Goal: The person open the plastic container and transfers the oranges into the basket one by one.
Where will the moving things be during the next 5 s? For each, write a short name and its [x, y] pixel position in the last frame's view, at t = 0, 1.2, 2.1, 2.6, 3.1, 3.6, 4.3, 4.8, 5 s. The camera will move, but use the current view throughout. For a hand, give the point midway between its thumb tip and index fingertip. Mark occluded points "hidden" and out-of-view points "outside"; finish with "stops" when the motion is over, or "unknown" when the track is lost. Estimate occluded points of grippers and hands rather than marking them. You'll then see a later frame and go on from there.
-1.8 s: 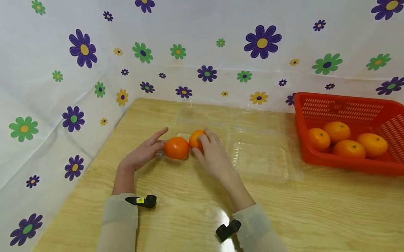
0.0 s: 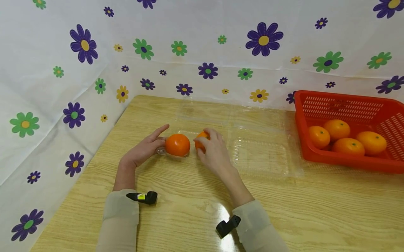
orange: [203, 142] [203, 143] [204, 137] [216, 135] [243, 133] [273, 128] [326, 124] [354, 123] [360, 124]
right hand: [191, 143] [190, 141] [191, 138] [202, 136] [226, 135] [254, 127] [305, 120] [335, 117] [343, 117]

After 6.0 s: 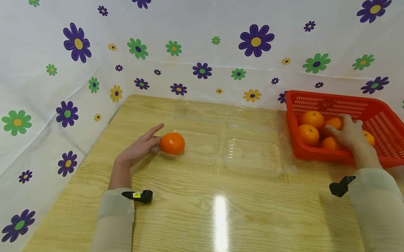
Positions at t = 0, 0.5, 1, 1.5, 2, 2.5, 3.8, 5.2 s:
right hand: [320, 119] [318, 122] [322, 120] [320, 118] [321, 117] [322, 114] [294, 107] unknown

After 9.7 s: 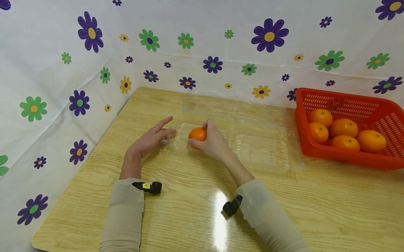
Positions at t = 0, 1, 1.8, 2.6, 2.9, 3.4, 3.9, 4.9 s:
orange: [198, 137] [199, 135] [202, 135] [215, 117] [237, 109] [285, 103] [334, 112] [338, 120]
right hand: [190, 133] [188, 134] [189, 136] [201, 118] [221, 111] [266, 103] [312, 110] [321, 116]

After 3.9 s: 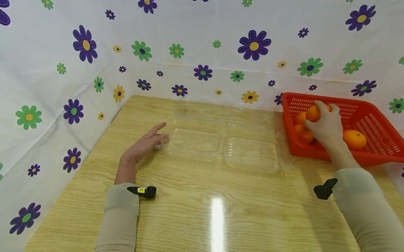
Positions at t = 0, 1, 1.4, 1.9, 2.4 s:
orange: [318, 114] [322, 122] [321, 124] [320, 128] hidden
right hand: [297, 112] [305, 118] [307, 121] [308, 127] unknown

